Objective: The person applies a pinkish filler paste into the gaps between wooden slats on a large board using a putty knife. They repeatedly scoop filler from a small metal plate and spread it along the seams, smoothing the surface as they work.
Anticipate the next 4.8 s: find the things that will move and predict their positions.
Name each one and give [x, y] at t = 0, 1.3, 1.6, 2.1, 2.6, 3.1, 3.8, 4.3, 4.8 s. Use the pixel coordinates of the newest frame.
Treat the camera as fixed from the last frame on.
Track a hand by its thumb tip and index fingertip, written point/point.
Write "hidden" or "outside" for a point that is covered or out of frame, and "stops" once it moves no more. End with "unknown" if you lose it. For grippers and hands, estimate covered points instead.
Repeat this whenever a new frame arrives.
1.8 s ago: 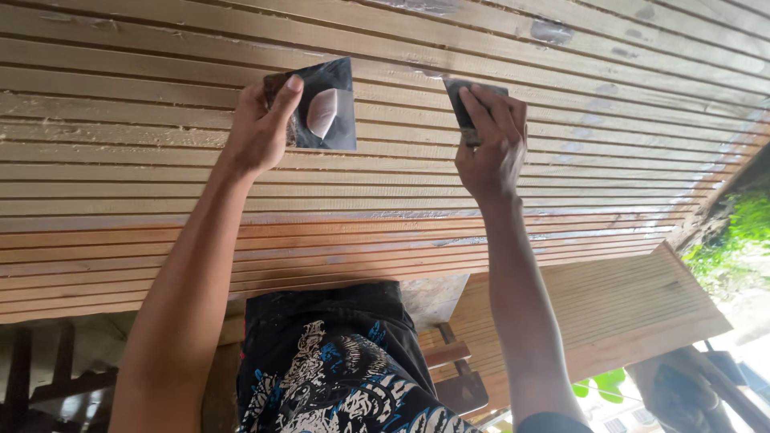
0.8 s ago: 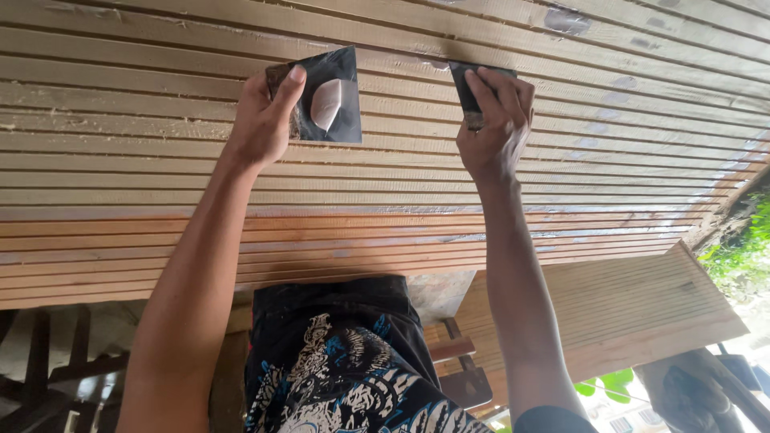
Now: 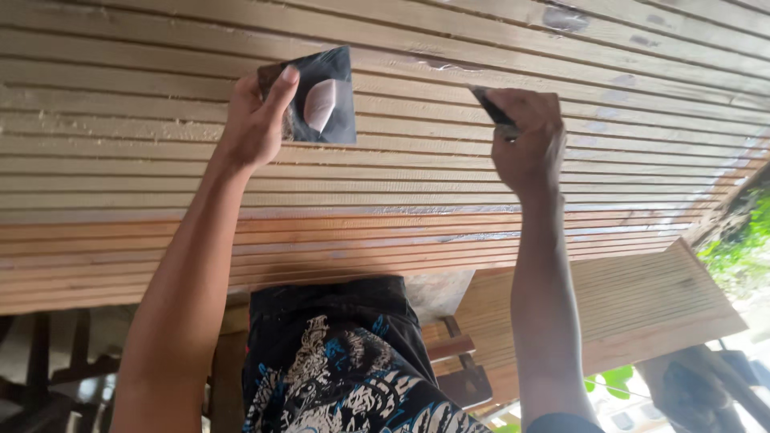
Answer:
dark metal putty knife: [496, 111] [493, 92] [515, 104] [510, 96] [494, 95] [529, 91] [492, 86] [485, 70] [562, 91]
right hand: [508, 125]/[489, 93] [506, 103]/[481, 86] [527, 120]/[514, 89] [508, 116]/[505, 81] [496, 115]/[488, 82] [536, 103]/[513, 77] [505, 101]/[490, 76] [504, 79]/[473, 65] [561, 100]/[543, 79]

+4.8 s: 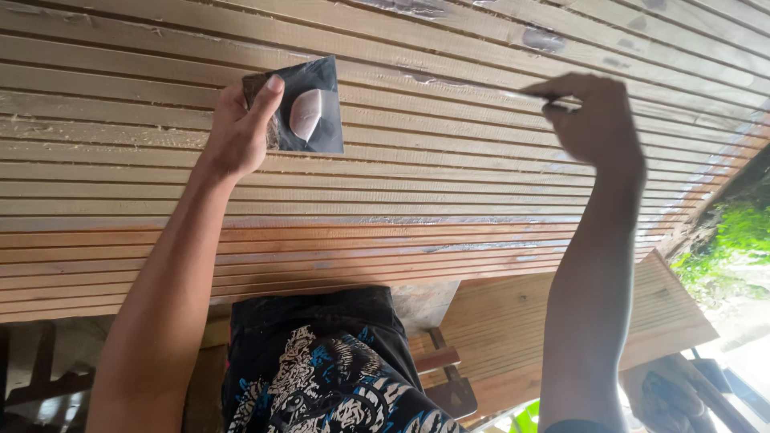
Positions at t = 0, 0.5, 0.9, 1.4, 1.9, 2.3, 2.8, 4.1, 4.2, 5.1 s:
wide metal scraper plate with a blob of pink filler: [300, 106] [295, 100] [293, 100] [295, 107] [297, 102] [297, 102] [298, 100] [354, 233] [384, 239] [563, 213]
dark metal putty knife: [544, 100] [511, 110] [502, 109] [494, 101] [520, 111] [504, 93] [503, 91] [402, 289] [443, 263] [614, 221]
left hand: [275, 80]/[268, 116] [268, 75]/[277, 94] [264, 75]/[268, 103] [266, 77]/[275, 100] [272, 80]/[263, 113] [269, 79]/[260, 111] [271, 79]/[266, 111] [313, 223]/[333, 197] [345, 236]/[367, 214] [590, 186]/[560, 197]
right hand: [543, 109]/[526, 88] [505, 129]/[507, 95] [497, 126]/[498, 94] [509, 113]/[493, 92] [535, 124]/[518, 102] [519, 105]/[499, 84] [520, 101]/[499, 80] [395, 327]/[395, 306] [424, 291]/[428, 275] [607, 246]/[600, 231]

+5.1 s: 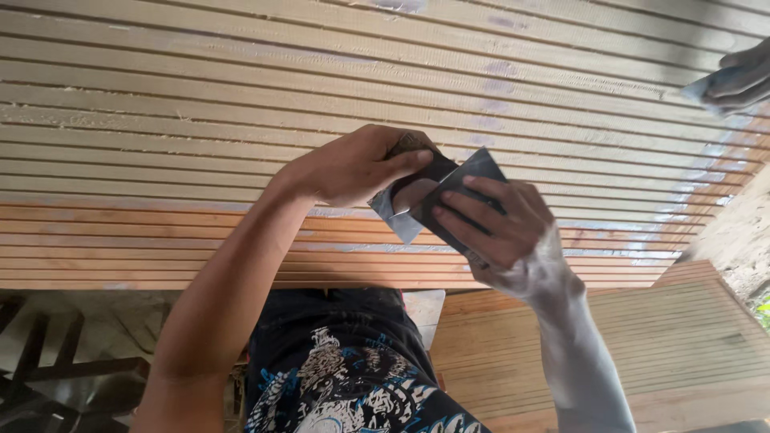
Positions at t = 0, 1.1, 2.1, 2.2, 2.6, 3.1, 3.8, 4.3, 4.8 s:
wide metal scraper plate with a blob of pink filler: [409, 192] [326, 108] stops
dark metal putty knife: [463, 201] [526, 103] [521, 107] [517, 104] [520, 106] [506, 99] [532, 83] [538, 105] [498, 105]
left hand: [425, 156]/[416, 176] [304, 81]/[311, 97] [306, 82]/[306, 108] [306, 81]/[302, 111] [309, 79]/[300, 111] [310, 79]/[307, 110] [310, 79]/[306, 113] [310, 80]/[300, 112] [310, 84]/[313, 116]
right hand: [463, 232]/[440, 211] [528, 119]/[520, 91] [525, 129]/[522, 95] [522, 128]/[519, 95] [537, 117]/[526, 94] [512, 114]/[504, 82] [551, 88]/[524, 74] [544, 120]/[537, 95] [511, 119]/[489, 94]

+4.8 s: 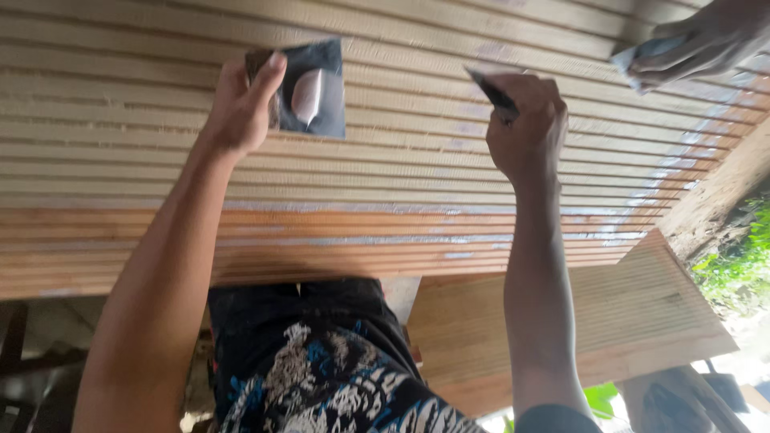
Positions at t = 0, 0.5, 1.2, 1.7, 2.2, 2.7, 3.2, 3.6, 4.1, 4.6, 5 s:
wide metal scraper plate with a blob of pink filler: [303, 89] [306, 88] [310, 92] [309, 83] [312, 112] [312, 107] [277, 130] [173, 111] [157, 65] stops
dark metal putty knife: [493, 91] [439, 75] [468, 75] [436, 77] [382, 72] [403, 41] [362, 66] [343, 61] [350, 56] [342, 64] [314, 59]
left hand: [278, 61]/[283, 98] [281, 59]/[277, 97] [286, 65]/[292, 103] [287, 56]/[289, 99] [291, 85]/[298, 118] [290, 76]/[291, 111] [247, 106]/[255, 138] [125, 92]/[165, 123] [106, 33]/[138, 73] [110, 31]/[126, 79] [108, 30]/[134, 75]
right hand: [506, 107]/[484, 79] [449, 100]/[440, 60] [479, 88]/[454, 67] [452, 97]/[441, 70] [396, 99]/[382, 59] [429, 52]/[399, 36] [377, 90]/[360, 49] [352, 84]/[333, 43] [373, 66]/[347, 45] [361, 79]/[339, 47] [326, 75]/[302, 36]

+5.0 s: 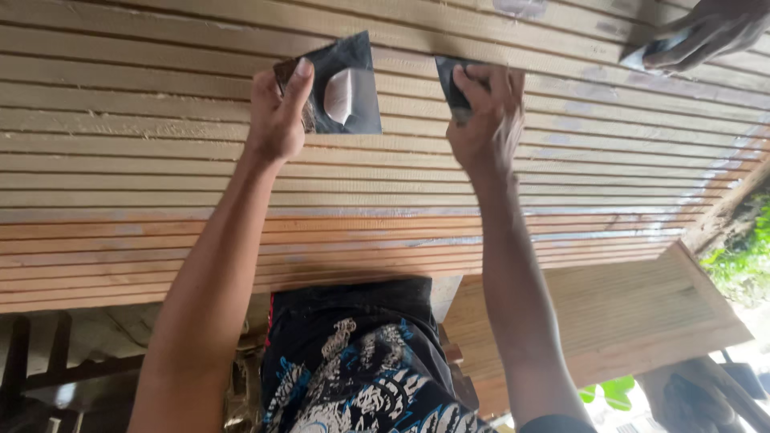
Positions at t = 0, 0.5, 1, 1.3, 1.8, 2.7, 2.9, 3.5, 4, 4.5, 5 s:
wide metal scraper plate with a blob of pink filler: [334, 88] [335, 90] [335, 89] [336, 91] [336, 89] [335, 89] [336, 86] [412, 202] [451, 247] [372, 210] [338, 245]
dark metal putty knife: [458, 82] [486, 83] [479, 82] [487, 70] [484, 65] [478, 71] [477, 73] [536, 222] [513, 240] [611, 99] [422, 133]
left hand: [305, 63]/[307, 99] [310, 67]/[306, 106] [309, 66]/[304, 107] [309, 69]/[302, 110] [311, 74]/[306, 113] [309, 69]/[304, 109] [308, 67]/[305, 107] [404, 178]/[403, 200] [452, 222]/[453, 231] [353, 183]/[361, 202] [303, 222]/[318, 206]
right hand: [465, 96]/[454, 64] [503, 91]/[479, 71] [488, 87]/[471, 65] [489, 75]/[470, 61] [490, 73]/[472, 59] [488, 71]/[469, 52] [498, 89]/[481, 53] [553, 216]/[553, 200] [497, 230]/[521, 204] [612, 102]/[628, 96] [426, 127]/[411, 126]

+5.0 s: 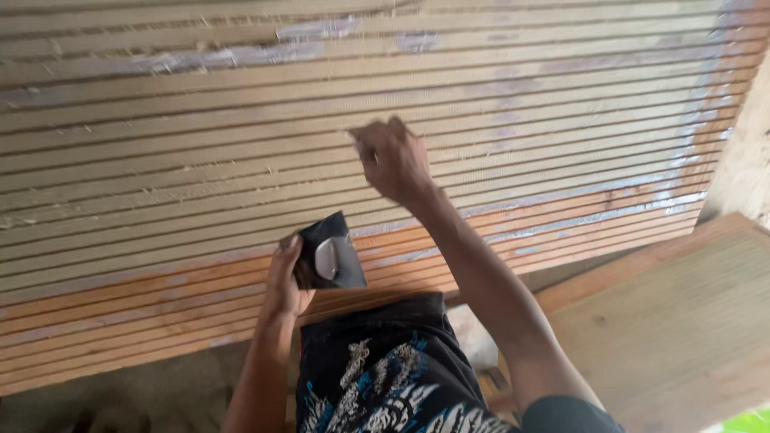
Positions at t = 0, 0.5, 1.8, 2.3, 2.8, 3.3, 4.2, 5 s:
wide metal scraper plate with a blob of pink filler: [327, 255] [365, 333] [322, 337] [274, 324] [309, 304] [308, 303] [260, 296] [155, 363]
dark metal putty knife: [365, 146] [425, 374] [419, 127] [415, 115] [449, 109] [481, 94] [275, 353] [170, 388]
left hand: [294, 238]/[306, 226] [325, 332]/[350, 325] [284, 353]/[300, 330] [231, 339]/[243, 327] [274, 313]/[291, 302] [273, 309]/[290, 300] [209, 319]/[236, 291] [97, 371]/[147, 340]
right hand: [365, 140]/[355, 143] [424, 391]/[420, 399] [431, 139]/[417, 119] [421, 128]/[407, 109] [458, 130]/[444, 113] [486, 105]/[478, 93] [307, 354]/[272, 360] [199, 397]/[157, 416]

